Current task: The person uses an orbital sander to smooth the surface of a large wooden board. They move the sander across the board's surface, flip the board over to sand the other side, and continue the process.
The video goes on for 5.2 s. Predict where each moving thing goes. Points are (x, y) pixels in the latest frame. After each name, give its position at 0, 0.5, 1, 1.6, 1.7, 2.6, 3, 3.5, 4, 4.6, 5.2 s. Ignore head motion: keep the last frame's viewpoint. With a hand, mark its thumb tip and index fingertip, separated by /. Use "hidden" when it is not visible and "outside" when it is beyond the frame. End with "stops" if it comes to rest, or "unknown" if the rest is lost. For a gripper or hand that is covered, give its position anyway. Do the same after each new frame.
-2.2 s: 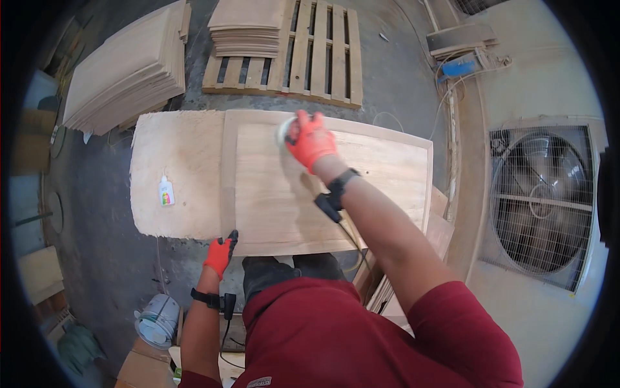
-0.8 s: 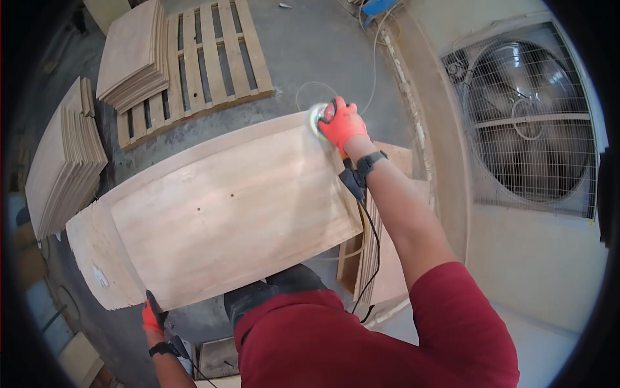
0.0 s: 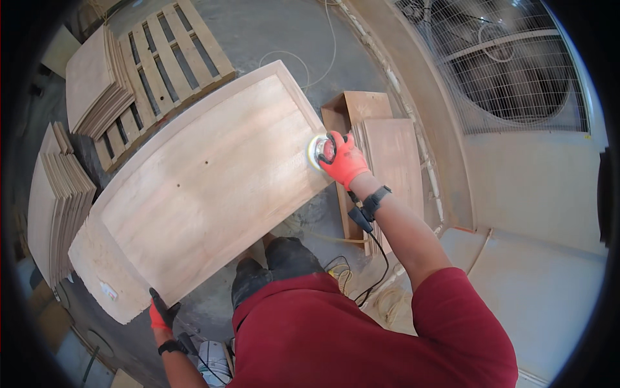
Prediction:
orbital sander: (325, 151) (305, 181) (335, 162) (320, 168) (297, 184) (244, 211) (203, 245) (197, 257) (166, 290) (259, 226) (179, 275)
left hand: (149, 288)/(161, 287) (149, 283)/(159, 283) (149, 281)/(161, 281) (149, 281)/(161, 280) (149, 282)/(161, 281) (151, 279)/(160, 279) (154, 277)/(164, 279) (157, 281)/(168, 275) (155, 293)/(169, 278) (161, 281)/(170, 272) (168, 271)/(173, 270)
right hand: (323, 161)/(333, 134) (304, 191)/(316, 163) (332, 169)/(351, 147) (317, 173)/(335, 150) (295, 195)/(308, 167) (247, 223)/(246, 192) (212, 253)/(200, 228) (205, 265)/(189, 243) (178, 295)/(162, 288) (264, 238)/(259, 209) (190, 284)/(173, 268)

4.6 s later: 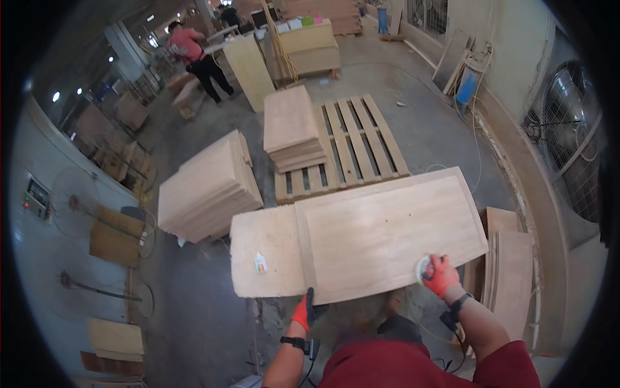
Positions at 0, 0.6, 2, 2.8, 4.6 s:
orbital sander: (427, 270) (346, 283) (347, 268) (455, 229) (473, 246)
left hand: (310, 289)/(317, 290) (316, 288)/(315, 293) (315, 289)/(309, 294) (316, 291)/(311, 296) (295, 288)/(295, 297)
right hand: (427, 280)/(432, 257) (350, 294)/(345, 276) (350, 274)/(349, 255) (454, 233)/(465, 214) (473, 252)/(483, 235)

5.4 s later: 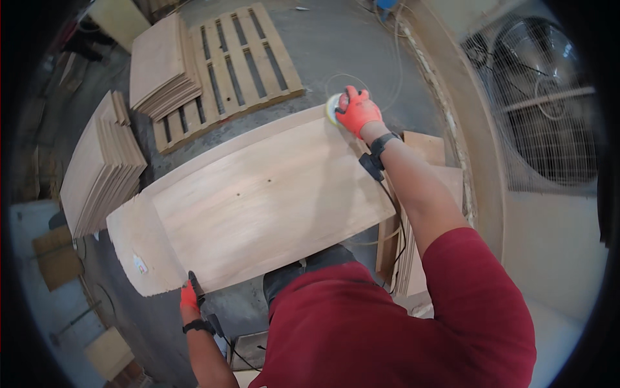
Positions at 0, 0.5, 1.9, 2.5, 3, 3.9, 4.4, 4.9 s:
orbital sander: (339, 108) (307, 119) (247, 137) (383, 179) (304, 241) (228, 248) (343, 201) (347, 191)
left hand: (189, 272)/(195, 279) (193, 274)/(199, 280) (196, 276)/(202, 280) (184, 275)/(194, 279) (187, 271)/(197, 269) (184, 274)/(200, 272) (183, 276)/(195, 270) (146, 277)/(144, 277)
right hand: (340, 111)/(349, 93) (304, 122)/(314, 100) (248, 134)/(256, 121) (381, 186)/(397, 162) (304, 254)/(311, 227) (232, 258)/(227, 234) (342, 209)/(355, 184) (345, 194)/(359, 171)

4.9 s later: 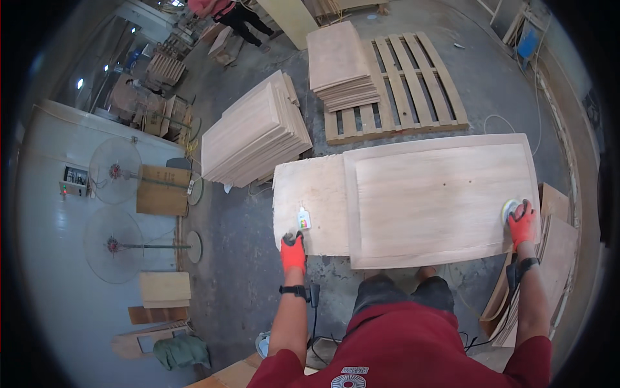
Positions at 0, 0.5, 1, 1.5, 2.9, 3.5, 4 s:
orbital sander: (513, 212) (418, 219) (377, 236) (412, 294) (380, 279) (364, 253) (370, 261)
small white glue bottle: (303, 219) (304, 221) (332, 246) (347, 267) (340, 236) (318, 223) (320, 222)
left hand: (299, 236)/(293, 237) (312, 228)/(295, 217) (332, 254)/(333, 243) (347, 275)/(346, 261) (342, 239)/(343, 234) (321, 222)/(325, 221) (322, 220)/(327, 219)
right hand: (511, 215)/(524, 197) (417, 227)/(430, 206) (378, 245)/(383, 222) (407, 303)/(429, 281) (380, 295)/(386, 270) (369, 266)/(370, 241) (371, 273)/(373, 247)

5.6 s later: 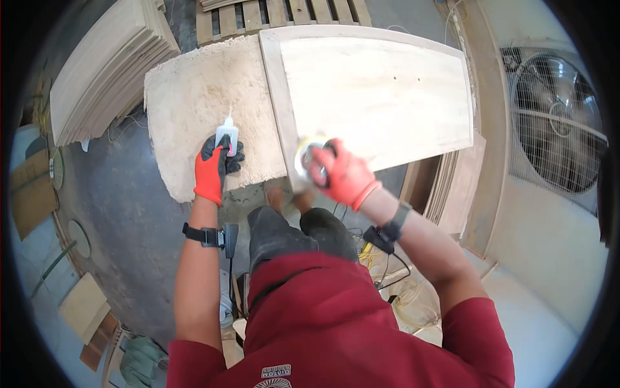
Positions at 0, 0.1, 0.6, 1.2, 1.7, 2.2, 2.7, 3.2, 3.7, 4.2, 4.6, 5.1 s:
orbital sander: (313, 163) (300, 156) (275, 75) (353, 27) (425, 51) (461, 59) (474, 138) (436, 157) (321, 169) (377, 122) (452, 123) (442, 117)
small white glue bottle: (227, 137) (227, 140) (227, 146) (224, 145) (237, 127) (251, 110) (245, 108) (252, 104) (213, 148) (197, 156) (184, 165) (193, 161)
left hand: (225, 137)/(230, 135) (226, 139)/(230, 137) (225, 145)/(229, 143) (223, 143)/(226, 145) (233, 123)/(238, 121) (249, 108)/(253, 109) (243, 103)/(249, 104) (247, 101)/(252, 99) (208, 150)/(211, 142) (213, 155)/(205, 146) (188, 158)/(192, 149) (194, 154)/(203, 151)
right hand: (324, 171)/(321, 140) (310, 172)/(299, 144) (287, 87)/(281, 62) (348, 35)/(365, 15) (422, 49)/(437, 39) (460, 62)/(470, 56) (470, 143)/(482, 133) (430, 171)/(445, 148) (320, 199)/(312, 167) (378, 138)/(378, 110) (449, 134)/(460, 115) (440, 126)/(452, 108)

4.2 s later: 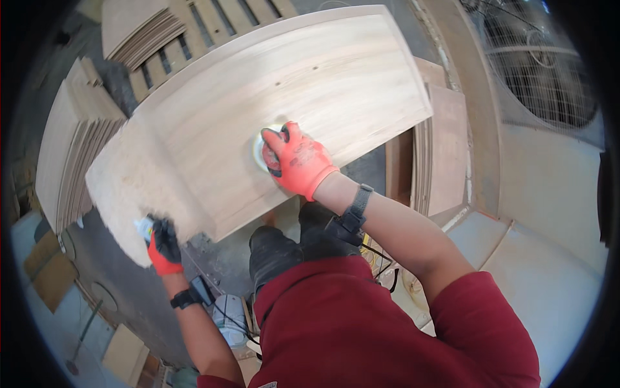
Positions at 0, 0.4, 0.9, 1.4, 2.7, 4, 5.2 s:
orbital sander: (271, 149) (388, 102) (371, 100) (190, 179) (347, 71) (339, 52) (145, 133)
left hand: (156, 225)/(151, 216) (140, 234)/(143, 223) (143, 230)/(150, 223) (151, 218)/(160, 214) (148, 227)/(156, 220) (145, 232)/(152, 224) (155, 220)/(164, 213)
right hand: (279, 167)/(268, 135) (388, 118)/(397, 87) (371, 113)/(383, 83) (203, 191)/(186, 162) (346, 82)/(358, 51) (341, 63)/(347, 34) (159, 137)/(147, 115)

